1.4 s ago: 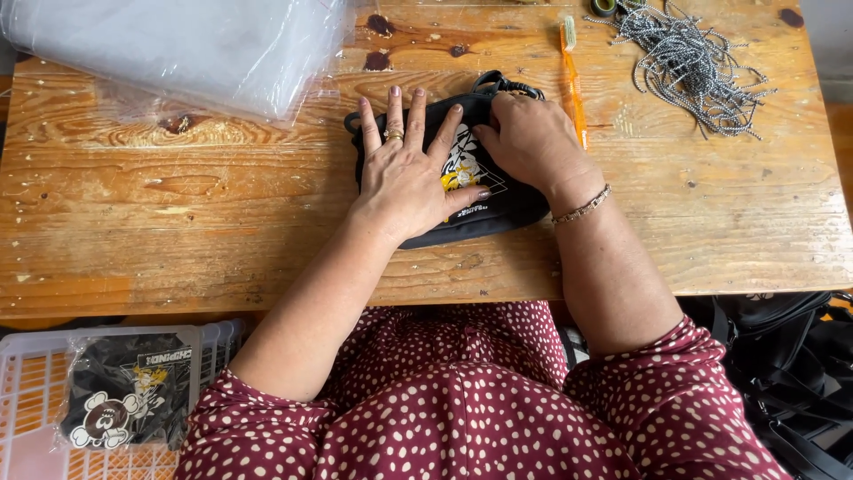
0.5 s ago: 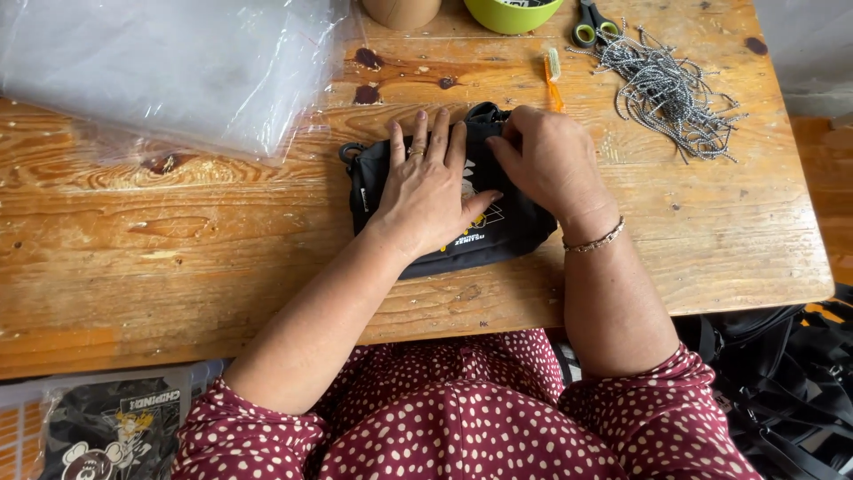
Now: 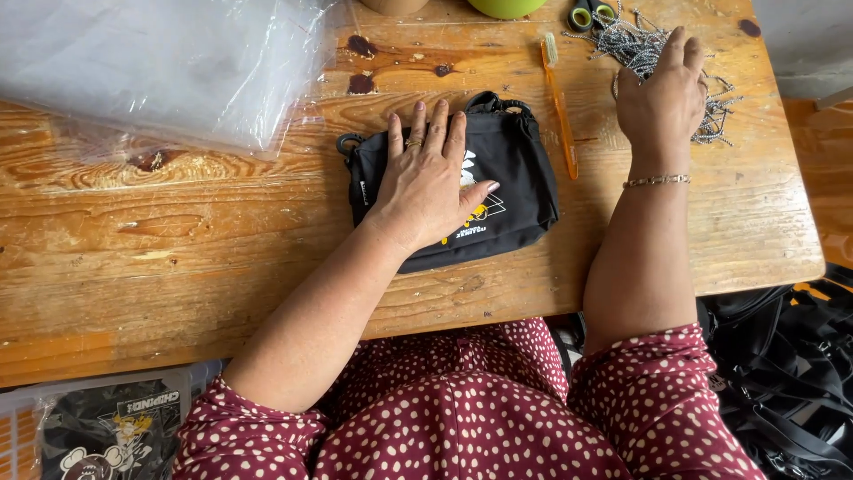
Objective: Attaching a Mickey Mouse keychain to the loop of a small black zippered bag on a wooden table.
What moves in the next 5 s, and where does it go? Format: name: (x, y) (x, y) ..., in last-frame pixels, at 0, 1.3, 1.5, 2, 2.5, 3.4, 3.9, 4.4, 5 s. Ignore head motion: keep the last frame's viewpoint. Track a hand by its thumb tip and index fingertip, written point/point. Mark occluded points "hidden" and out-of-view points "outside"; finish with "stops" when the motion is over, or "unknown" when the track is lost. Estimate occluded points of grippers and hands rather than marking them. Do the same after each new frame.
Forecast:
single black-and-white cord: hidden (483, 133) (483, 140) (481, 108) (444, 122) hidden hidden hidden hidden
pile of black-and-white cords: (656, 64) (574, 124) stops
left hand: (493, 182)/(459, 113) (474, 143)/(478, 123) (470, 146)/(473, 142) (425, 119)/(426, 125) (447, 127)/(444, 137) outside outside outside outside
right hand: (627, 71)/(687, 31) (473, 154)/(476, 152) (475, 156)/(477, 151) (547, 97)/(549, 98) (453, 135)/(436, 120) outside outside outside outside

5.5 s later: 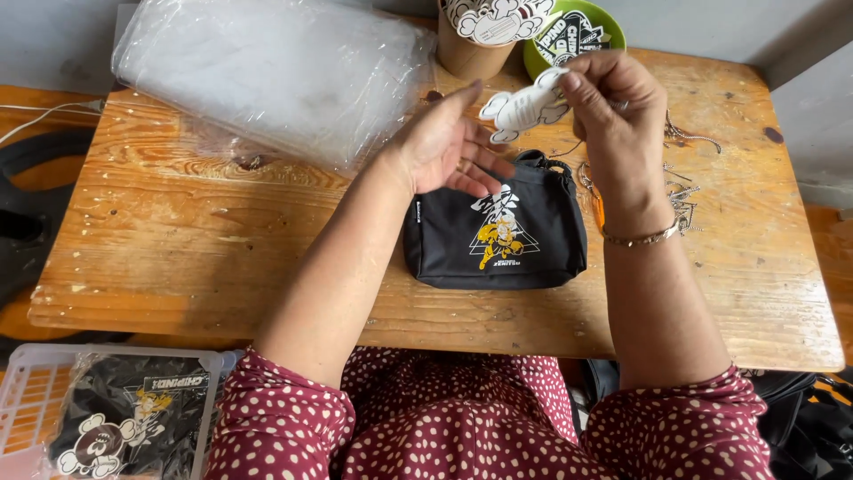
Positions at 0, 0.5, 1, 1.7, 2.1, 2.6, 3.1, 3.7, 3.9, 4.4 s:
mouse-shaped cartoon tag: (528, 105) (488, 143) (490, 153) (510, 161) (514, 161) (517, 166) (516, 171) (514, 177) (513, 177) (512, 187)
left hand: (484, 85)/(508, 146) (477, 143)/(471, 128) (488, 145)/(485, 140) (498, 158)/(506, 137) (503, 164)/(513, 145) (513, 169)/(528, 148) (517, 157)/(523, 150) stops
right hand: (561, 79)/(566, 83) (534, 143)/(533, 134) (530, 157)/(532, 153) (526, 154)/(523, 149) (524, 156)/(524, 157) (527, 157)/(530, 164) (525, 158)/(529, 161) (522, 159)/(518, 155) (518, 158)/(517, 156) (515, 165)/(521, 171)

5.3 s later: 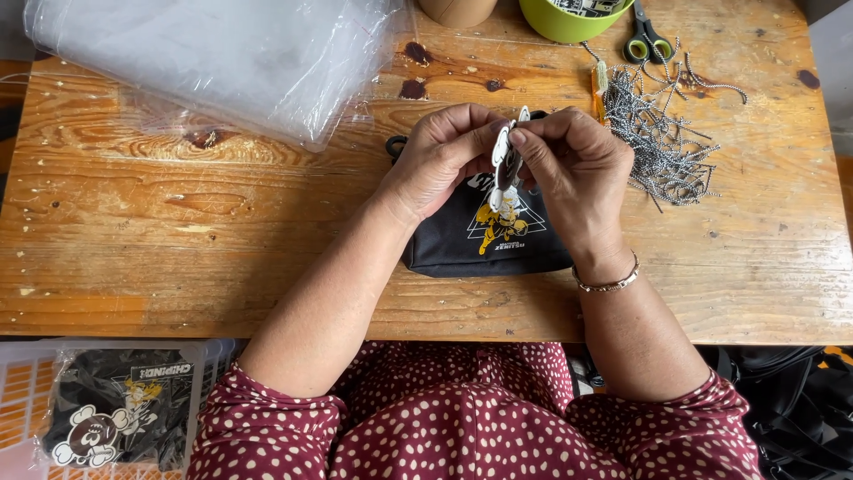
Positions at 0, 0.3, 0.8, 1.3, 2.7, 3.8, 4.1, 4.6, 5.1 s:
left hand: (508, 126)/(512, 130) (499, 116)/(511, 134) (516, 131)/(514, 118) (511, 136)/(515, 107) (499, 129)/(504, 111) (499, 131)/(499, 120) (497, 129)/(497, 109) (507, 134)/(508, 114) (500, 131)/(503, 115)
right hand: (515, 131)/(520, 137) (512, 135)/(522, 140) (526, 125)/(524, 126) (526, 120)/(530, 119) (533, 118)/(533, 128) (523, 121)/(528, 129) (512, 132)/(518, 137) stops

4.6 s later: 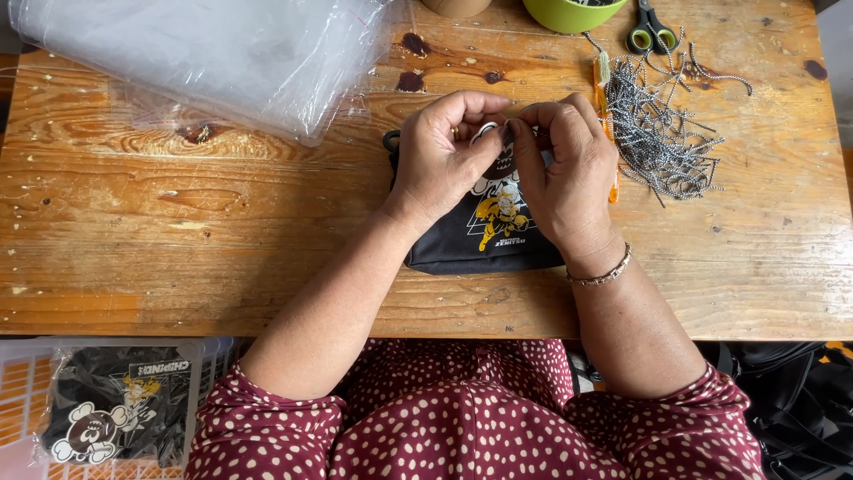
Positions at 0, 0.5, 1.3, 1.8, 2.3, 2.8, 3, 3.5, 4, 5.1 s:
mouse-shaped cartoon tag: (497, 155) (497, 156) (498, 154) (503, 153) (495, 166) (496, 171) (497, 173) (507, 166) (510, 160) (514, 163)
left hand: (507, 128)/(509, 107) (500, 124)/(503, 108) (497, 129)/(509, 107) (496, 129)/(509, 108) (492, 117)/(502, 121) (497, 132)/(498, 135) (493, 130)/(494, 133) (502, 130)/(505, 127) (504, 127)/(507, 124) (511, 121)/(511, 124)
right hand: (519, 121)/(522, 124) (515, 123)/(518, 124) (515, 125)/(518, 127) (517, 121)/(520, 123) (509, 131)/(517, 128) (504, 135)/(511, 132) (501, 137)/(512, 133) (505, 140)/(518, 139) (512, 127)/(521, 129) (526, 123)/(524, 122)

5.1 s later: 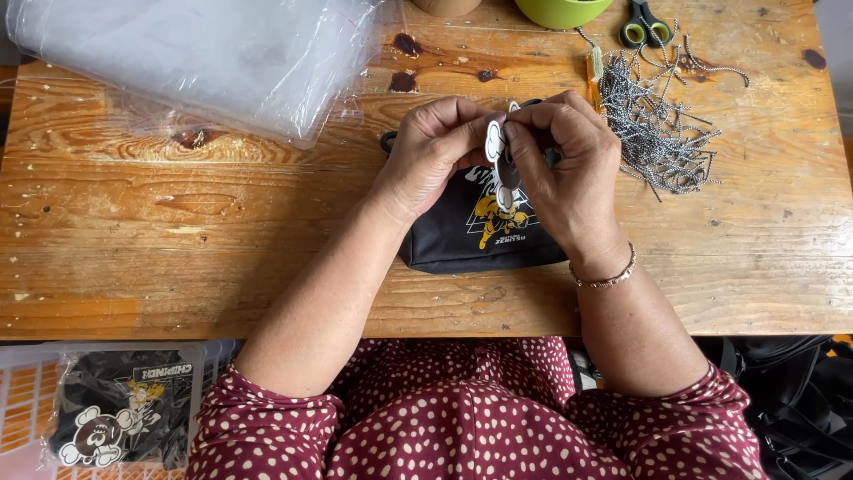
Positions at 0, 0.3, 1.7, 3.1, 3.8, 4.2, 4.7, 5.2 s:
mouse-shaped cartoon tag: (504, 160) (500, 160) (488, 159) (494, 161) (491, 155) (486, 157) (488, 158) (495, 151)
left hand: (499, 118)/(501, 121) (497, 120)/(501, 117) (503, 123)/(507, 130) (507, 137)/(511, 115) (495, 117)/(494, 120) (497, 120)/(496, 124) (500, 129)/(501, 126) (507, 131)/(505, 130)
right hand: (514, 120)/(512, 118) (513, 123)/(512, 120) (499, 129)/(510, 128) (506, 130)/(519, 130) (517, 123)/(524, 129) (507, 135)/(512, 137) (509, 135)/(514, 139) (515, 131)/(518, 135)

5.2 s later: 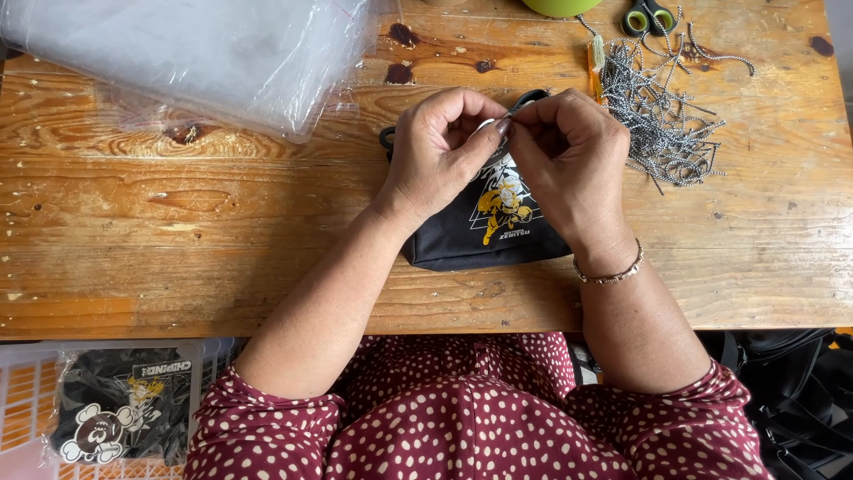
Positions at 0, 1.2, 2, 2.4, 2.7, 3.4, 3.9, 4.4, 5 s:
mouse-shaped cartoon tag: (493, 144) (496, 141) (500, 148) (496, 157) (491, 164) (500, 173) stops
single black-and-white cord: (509, 117) (512, 115) (513, 118) (515, 131) (516, 141) (519, 163) stops
left hand: (505, 124)/(503, 123) (507, 121)/(509, 118) (509, 123)/(510, 123) (505, 124)/(511, 123) (500, 120)/(499, 139) (500, 130)/(513, 135) (509, 132)/(518, 135) (511, 130)/(511, 141) (509, 128)/(503, 144)
right hand: (513, 123)/(516, 128) (504, 121)/(520, 125) (506, 123)/(523, 122) (504, 122)/(525, 119) (495, 128)/(516, 131) (509, 135)/(522, 133) stops

